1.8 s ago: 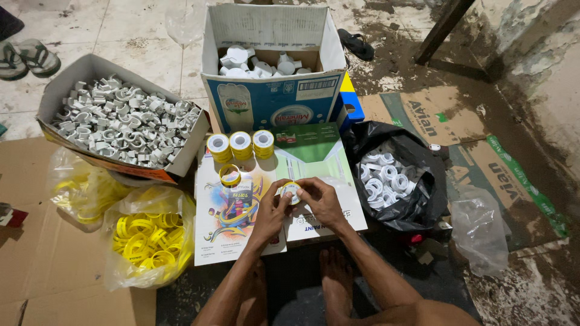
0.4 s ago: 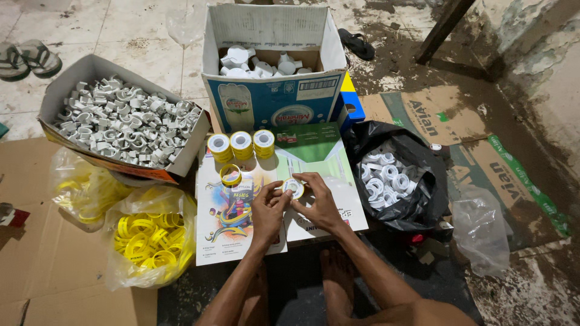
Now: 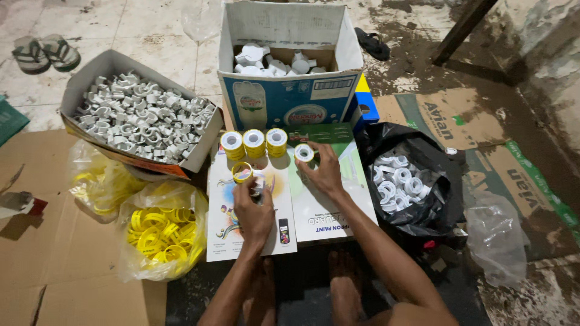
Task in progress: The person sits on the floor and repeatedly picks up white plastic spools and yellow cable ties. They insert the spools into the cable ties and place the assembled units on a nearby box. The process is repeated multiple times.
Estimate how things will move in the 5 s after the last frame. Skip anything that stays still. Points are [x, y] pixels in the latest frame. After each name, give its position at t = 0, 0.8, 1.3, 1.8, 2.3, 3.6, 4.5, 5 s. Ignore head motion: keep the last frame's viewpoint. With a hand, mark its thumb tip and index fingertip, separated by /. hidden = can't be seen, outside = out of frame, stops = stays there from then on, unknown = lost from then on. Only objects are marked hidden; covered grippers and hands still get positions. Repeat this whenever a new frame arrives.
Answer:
yellow plastic ring: [242, 172] [244, 174] [298, 186] [303, 190] [309, 191] stops
left hand: [265, 187]/[255, 177] [255, 180]/[235, 168] [305, 196]/[297, 172] [307, 200]/[299, 177] [315, 203]/[304, 179] stops
right hand: [297, 162]/[309, 144] [300, 175]/[310, 151] [313, 200]/[314, 189] [391, 185]/[388, 177] [381, 207]/[379, 185] [382, 191]/[397, 176] [386, 187]/[402, 173] [388, 178]/[403, 163]

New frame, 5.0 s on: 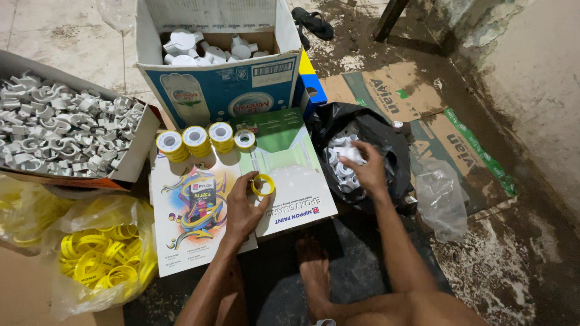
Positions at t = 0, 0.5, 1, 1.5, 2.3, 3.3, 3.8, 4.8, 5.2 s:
yellow plastic ring: [263, 186] [257, 182] [260, 181] [257, 182] [256, 181] [258, 182] [257, 184] [244, 138] [244, 137]
white plastic spool: [352, 156] [304, 165] [265, 179] [258, 180] [256, 180] [259, 184] [257, 183] [244, 135] [244, 134]
left hand: [269, 196]/[257, 173] [264, 194]/[252, 170] [262, 199]/[255, 173] [264, 195]/[252, 170] [257, 184]/[250, 167] [260, 188]/[254, 171] [254, 182]/[250, 170] [246, 181]/[248, 177] [246, 181]/[248, 176]
right hand: [340, 158]/[353, 141] [294, 176]/[296, 152] [248, 196]/[252, 166] [254, 188]/[260, 163] [265, 171]/[264, 168] [262, 179]/[262, 176] [260, 180]/[259, 168] [240, 149]/[245, 125] [272, 171]/[274, 154]

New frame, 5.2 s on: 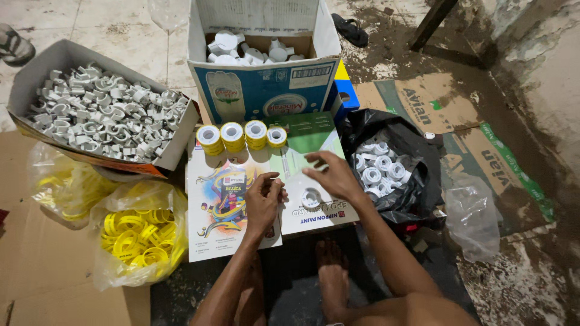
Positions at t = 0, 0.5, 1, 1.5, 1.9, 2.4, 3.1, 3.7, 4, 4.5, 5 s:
yellow plastic ring: hidden hidden hidden hidden hidden hidden hidden hidden [245, 177] [247, 177] [256, 171]
left hand: [277, 180]/[279, 176] [281, 182]/[281, 177] [248, 182]/[249, 179] [129, 245]/[118, 216] [137, 249]/[136, 215] [133, 242]/[151, 219] [131, 246]/[140, 228] [185, 238]/[193, 211] [235, 204]/[241, 183] [240, 207]/[243, 165] [255, 184]/[256, 169]
right hand: [303, 173]/[306, 156] [309, 215]/[303, 186] [305, 196]/[309, 169] [322, 167]/[320, 164] [319, 170]/[318, 166] [317, 171]/[317, 167] [318, 171]/[317, 168] [317, 171]/[317, 168] [318, 170]/[318, 167] [316, 172]/[317, 167] [307, 205]/[304, 173]

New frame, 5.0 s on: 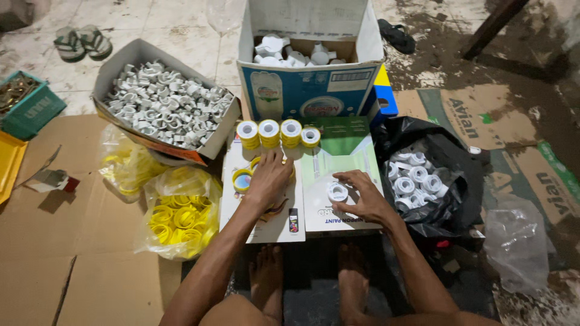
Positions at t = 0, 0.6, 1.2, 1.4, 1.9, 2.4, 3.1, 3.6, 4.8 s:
white plastic spool: [337, 192] [345, 180] [337, 172] [335, 173] [332, 175] [327, 178] [329, 182] [328, 181] [312, 130]
yellow plastic ring: [287, 167] [318, 174] [325, 175] [326, 175] [330, 175] [327, 176] [328, 180] [328, 181] [312, 133]
left hand: [285, 179]/[288, 165] [306, 172]/[313, 161] [320, 180]/[320, 169] [326, 181]/[320, 168] [321, 182]/[324, 170] [323, 180]/[323, 172] [324, 180]/[325, 175] [321, 180]/[323, 177] [316, 184]/[323, 180]
right hand: [333, 204]/[334, 173] [339, 189]/[348, 167] [330, 181]/[342, 162] [328, 182]/[341, 162] [326, 187]/[335, 164] [338, 176]/[338, 163] [337, 177]/[336, 172] [322, 193]/[332, 167] [306, 139]/[317, 121]

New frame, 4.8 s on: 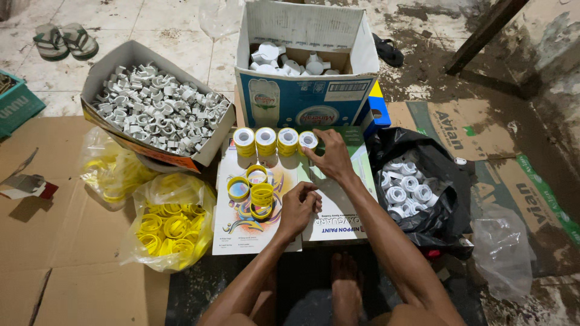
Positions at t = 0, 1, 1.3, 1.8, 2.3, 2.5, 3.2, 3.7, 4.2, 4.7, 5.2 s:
yellow plastic ring: [262, 196] [262, 196] [262, 196] [275, 183] [269, 173] stops
yellow plastic ring: [262, 191] [262, 191] [262, 191] [263, 188] [316, 185] [318, 188] [314, 186] stops
white plastic spool: hidden hidden hidden hidden hidden hidden hidden [413, 184] [372, 172] [321, 186] [317, 184]
left hand: [312, 194]/[319, 190] [315, 214]/[314, 213] [277, 200]/[248, 181] [281, 196]/[274, 193] [319, 199]/[313, 186] [325, 200]/[312, 170] [317, 199]/[315, 171] [319, 198]/[316, 170] [318, 198]/[315, 170] [314, 200]/[316, 170] [311, 190]/[313, 170]
right hand: [303, 149]/[313, 131] [292, 179]/[292, 172] [325, 185]/[325, 179] [333, 187]/[332, 184] [333, 187]/[331, 183] [333, 186]/[332, 183] [411, 192]/[420, 185] [406, 188]/[420, 179] [363, 181]/[378, 161] [315, 195]/[324, 174] [312, 195]/[320, 169]

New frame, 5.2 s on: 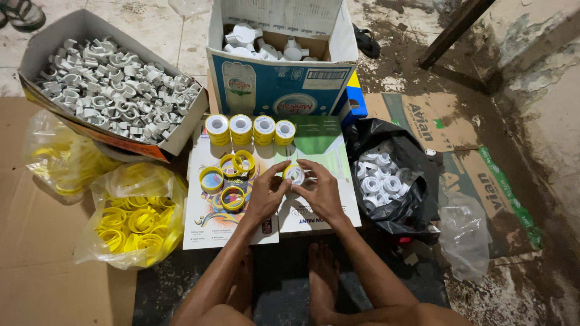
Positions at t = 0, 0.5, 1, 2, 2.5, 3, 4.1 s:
yellow plastic ring: [292, 174] [294, 178] [294, 179] [294, 132] [287, 128] stops
white plastic spool: [295, 175] [294, 180] [294, 180] [294, 130] [287, 125] stops
left hand: [289, 181]/[291, 160] [288, 181]/[292, 165] [289, 181]/[293, 166] [290, 178]/[293, 177] [289, 179]/[292, 176] [291, 181]/[292, 176] [251, 205]/[230, 180]
right hand: [290, 186]/[298, 159] [299, 175]/[298, 167] [299, 174]/[298, 168] [285, 141]/[300, 119] [282, 135]/[294, 113] [284, 141]/[302, 115] [301, 174]/[301, 169]

